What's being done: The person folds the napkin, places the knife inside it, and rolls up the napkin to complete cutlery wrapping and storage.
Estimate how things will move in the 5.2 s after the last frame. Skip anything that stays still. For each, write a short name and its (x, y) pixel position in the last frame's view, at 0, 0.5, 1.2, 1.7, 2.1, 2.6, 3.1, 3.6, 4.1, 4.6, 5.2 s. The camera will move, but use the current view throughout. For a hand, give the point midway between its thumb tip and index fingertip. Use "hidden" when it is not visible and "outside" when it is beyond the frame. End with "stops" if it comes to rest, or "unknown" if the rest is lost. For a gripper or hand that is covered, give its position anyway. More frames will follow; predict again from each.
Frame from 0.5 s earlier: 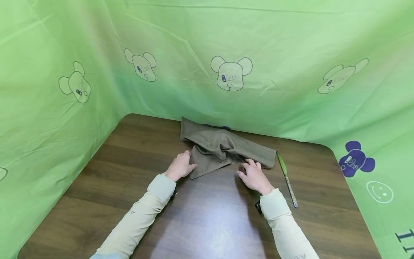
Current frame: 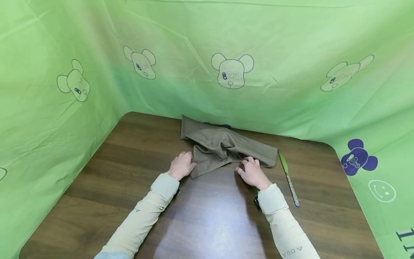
brown cloth napkin: (224, 147) (223, 147) (222, 157) (222, 159) (221, 161) (219, 175) stops
left hand: (197, 163) (189, 151) (163, 152) (180, 162) (177, 158) (172, 177) (173, 164) (157, 168) (166, 165) (182, 173) (181, 173)
right hand: (244, 166) (253, 163) (266, 164) (227, 190) (236, 191) (269, 205) (249, 196) (257, 198) (260, 191) (258, 190) (257, 187)

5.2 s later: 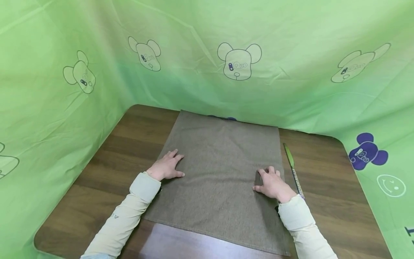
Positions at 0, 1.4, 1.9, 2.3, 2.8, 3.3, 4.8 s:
left hand: (187, 166) (186, 165) (167, 170) (146, 187) (142, 201) (145, 204) (151, 185)
right hand: (262, 181) (243, 154) stops

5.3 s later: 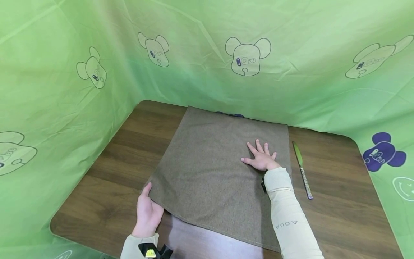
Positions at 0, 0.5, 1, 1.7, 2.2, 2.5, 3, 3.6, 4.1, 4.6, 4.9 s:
left hand: (155, 180) (157, 178) (160, 172) (167, 167) (172, 165) (179, 167) (183, 165) (191, 160) (198, 154) (206, 150) (210, 148)

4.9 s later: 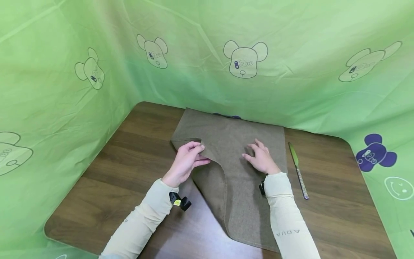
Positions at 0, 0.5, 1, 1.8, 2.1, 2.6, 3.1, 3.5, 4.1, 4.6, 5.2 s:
brown cloth napkin: (225, 168) (226, 168) (226, 169) (226, 168) (226, 167) (227, 166) (229, 164) (231, 163) (234, 161) (238, 159) (242, 157)
left hand: (209, 148) (215, 146) (218, 144) (218, 149) (218, 172) (213, 181) (214, 181) (218, 179) (221, 168) (225, 167) (230, 167)
right hand: (251, 150) (241, 141) (224, 152) (230, 146) (231, 143) (238, 140) (244, 135) (251, 131) (259, 129) (267, 126) (274, 120)

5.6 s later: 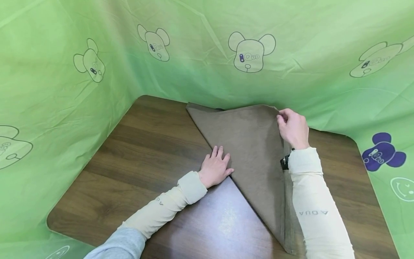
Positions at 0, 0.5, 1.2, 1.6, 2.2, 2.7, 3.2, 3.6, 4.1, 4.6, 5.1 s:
right hand: (285, 113) (291, 109) (293, 117) (289, 127) (287, 135) (285, 137) (279, 137) (273, 137) (271, 138) (268, 139) (257, 156)

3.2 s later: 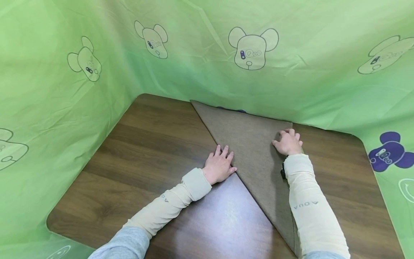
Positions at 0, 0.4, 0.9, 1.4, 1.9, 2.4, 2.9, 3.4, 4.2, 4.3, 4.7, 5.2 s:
brown cloth napkin: (253, 150) (252, 150) (252, 150) (252, 150) (252, 150) (252, 150) (252, 151) (252, 151) (244, 152) (241, 152) (233, 152) (225, 154)
left hand: (239, 161) (239, 162) (238, 162) (238, 161) (236, 154) (229, 144) (228, 145) (228, 145) (219, 152) (216, 154) (206, 162) (196, 171)
right hand: (282, 136) (276, 137) (274, 137) (270, 139) (258, 156) (263, 176) (265, 180) (264, 181) (259, 186) (258, 186) (255, 187) (252, 186)

